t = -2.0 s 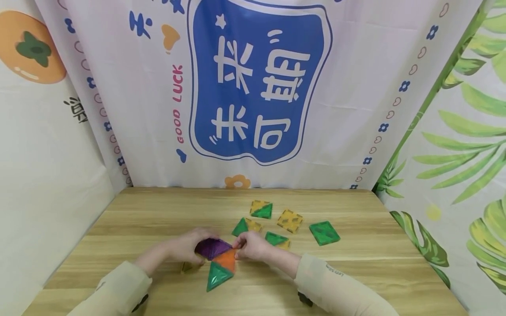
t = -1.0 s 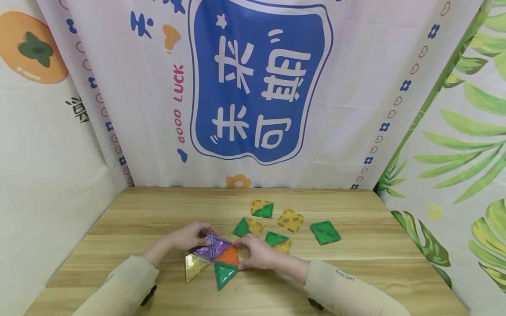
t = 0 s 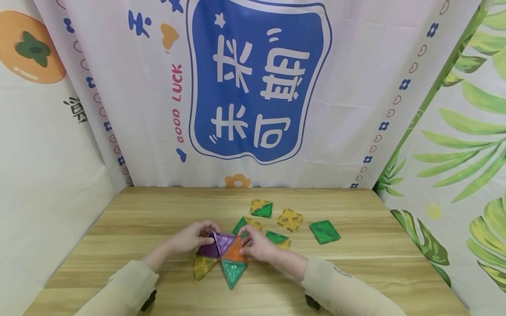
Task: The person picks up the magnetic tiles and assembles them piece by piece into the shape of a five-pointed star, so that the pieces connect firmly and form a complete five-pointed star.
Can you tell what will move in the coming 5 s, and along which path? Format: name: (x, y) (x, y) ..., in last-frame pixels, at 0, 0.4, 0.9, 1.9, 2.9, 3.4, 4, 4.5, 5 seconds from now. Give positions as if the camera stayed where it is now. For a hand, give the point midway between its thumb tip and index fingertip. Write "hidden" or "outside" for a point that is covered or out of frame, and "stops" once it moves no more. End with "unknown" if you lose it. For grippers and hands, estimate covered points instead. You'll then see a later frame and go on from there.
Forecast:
left hand: (210, 236) (210, 233) (214, 239) (213, 241) (214, 248) (214, 257) stops
right hand: (232, 244) (233, 240) (228, 240) (222, 247) (219, 252) (224, 255) (240, 231) (237, 230) (238, 222)

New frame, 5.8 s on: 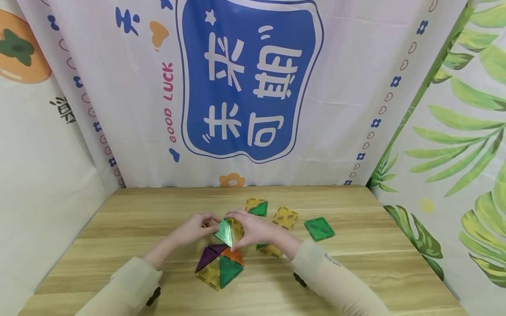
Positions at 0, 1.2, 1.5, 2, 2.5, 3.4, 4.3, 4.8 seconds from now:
multicolored five-triangle magnetic tile base: (220, 266) (220, 266) (220, 266) (220, 266) (220, 266) (228, 266) (243, 268) (244, 269)
green and yellow magnetic triangle pair: (229, 232) (218, 235) (217, 235) (216, 236) (216, 238) (215, 244) (223, 259) (222, 260)
green and yellow magnetic triangle pair: (270, 248) (270, 248) (270, 248) (270, 248) (270, 248) (275, 240) (280, 235) (260, 231)
left hand: (214, 224) (203, 227) (202, 231) (200, 235) (206, 232) (205, 238) (210, 254) (225, 229)
right hand: (220, 232) (218, 226) (217, 228) (220, 230) (247, 234) (267, 241) (276, 225) (257, 216)

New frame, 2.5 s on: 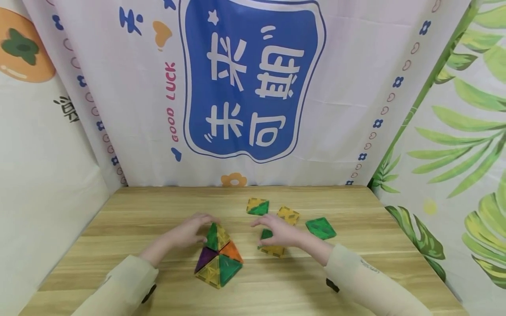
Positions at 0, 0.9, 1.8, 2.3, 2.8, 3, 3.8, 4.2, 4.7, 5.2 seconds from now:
multicolored five-triangle magnetic tile base: (219, 264) (229, 265) (244, 268) (245, 269) (245, 269) (245, 269) (245, 269) (245, 269) (244, 270) (247, 267)
green and yellow magnetic triangle pair: (217, 237) (217, 243) (224, 258) (224, 259) (224, 259) (224, 259) (224, 259) (224, 259) (222, 260) (224, 267)
green and yellow magnetic triangle pair: (272, 244) (277, 239) (282, 235) (263, 230) (245, 231) (244, 232) (243, 239) (243, 239) (243, 242) (239, 243)
left hand: (207, 231) (206, 237) (212, 253) (227, 229) (234, 222) (232, 222) (230, 232) (231, 230) (234, 237) (230, 240)
right hand: (248, 234) (268, 241) (277, 225) (258, 216) (243, 218) (243, 217) (239, 228) (243, 227) (262, 217) (276, 215)

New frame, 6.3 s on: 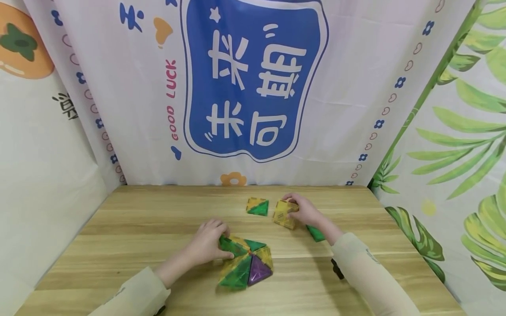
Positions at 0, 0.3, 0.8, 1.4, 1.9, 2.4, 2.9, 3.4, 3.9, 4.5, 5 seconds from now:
green and yellow magnetic triangle pair: (236, 274) (238, 275) (239, 276) (239, 276) (239, 276) (239, 276) (239, 276) (239, 276) (239, 276) (251, 278) (264, 274)
green and yellow magnetic triangle pair: (234, 248) (235, 251) (232, 253) (232, 253) (232, 253) (232, 253) (232, 253) (232, 253) (232, 253) (230, 265) (239, 269)
yellow magnetic triangle pair: (285, 214) (282, 216) (267, 222) (255, 226) (253, 228) (253, 233) (252, 236) (250, 235) (249, 234) (241, 239) (238, 243)
left hand: (225, 247) (224, 248) (231, 224) (240, 222) (238, 221) (240, 227) (238, 233) (235, 233) (240, 226) (230, 231) (225, 238)
right hand: (278, 207) (276, 206) (260, 210) (252, 215) (254, 219) (253, 222) (251, 227) (266, 219) (301, 228) (311, 227) (306, 228)

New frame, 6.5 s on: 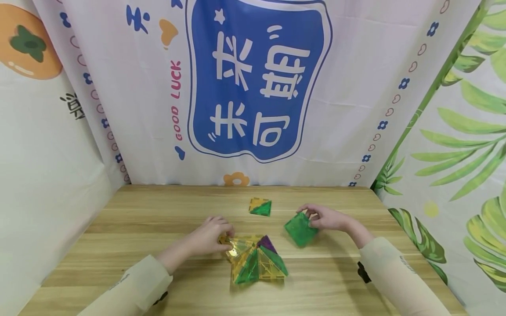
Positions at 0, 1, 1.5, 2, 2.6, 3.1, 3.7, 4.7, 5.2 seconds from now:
green and yellow magnetic triangle pair: (270, 265) (270, 265) (270, 265) (270, 265) (270, 265) (270, 265) (270, 265) (277, 255) (279, 250)
green and yellow magnetic triangle pair: (246, 268) (246, 268) (246, 268) (246, 268) (246, 268) (246, 268) (246, 268) (259, 269) (268, 267)
yellow magnetic triangle pair: (235, 248) (235, 248) (235, 248) (235, 248) (235, 248) (235, 248) (235, 248) (236, 260) (242, 262)
green magnetic triangle pair: (301, 229) (265, 222) (260, 221) (258, 223) (253, 227) (252, 228) (250, 230) (243, 234) (242, 238)
green and yellow magnetic triangle pair: (260, 206) (260, 206) (260, 206) (260, 206) (260, 206) (260, 206) (261, 207) (290, 217) (294, 216)
left hand: (226, 243) (254, 208) (251, 206) (247, 209) (240, 216) (241, 220) (239, 222) (229, 231) (228, 234)
right hand: (296, 218) (265, 211) (261, 215) (258, 219) (252, 222) (251, 224) (260, 211) (292, 221) (288, 214)

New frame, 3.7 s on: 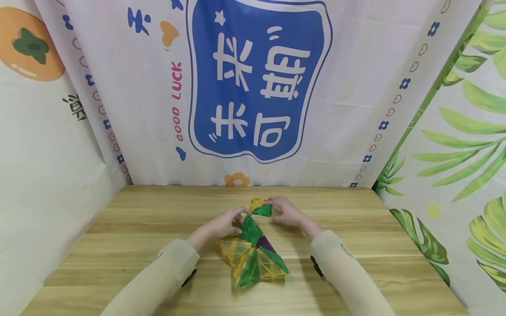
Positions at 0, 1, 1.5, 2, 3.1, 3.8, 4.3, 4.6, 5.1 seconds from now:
green and yellow magnetic triangle pair: (270, 265) (277, 256) (280, 250) (280, 244) (279, 240) stops
green and yellow magnetic triangle pair: (247, 269) (260, 269) (269, 268) (273, 264) (275, 260) stops
yellow magnetic triangle pair: (233, 250) (236, 260) (243, 263) (247, 264) stops
green magnetic triangle pair: (251, 230) (244, 235) (242, 238) (242, 240) stops
green and yellow magnetic triangle pair: (262, 207) (290, 217) (295, 217) (293, 217) (270, 210) (262, 214) (259, 217) (258, 220) (260, 223)
left hand: (240, 222) (230, 231) (229, 235) (229, 237) (243, 211) (244, 214) (248, 208) (248, 211) (247, 215)
right hand: (261, 212) (293, 221) (289, 214) (283, 216) (261, 212) (257, 203) (258, 204) (257, 207) (257, 213)

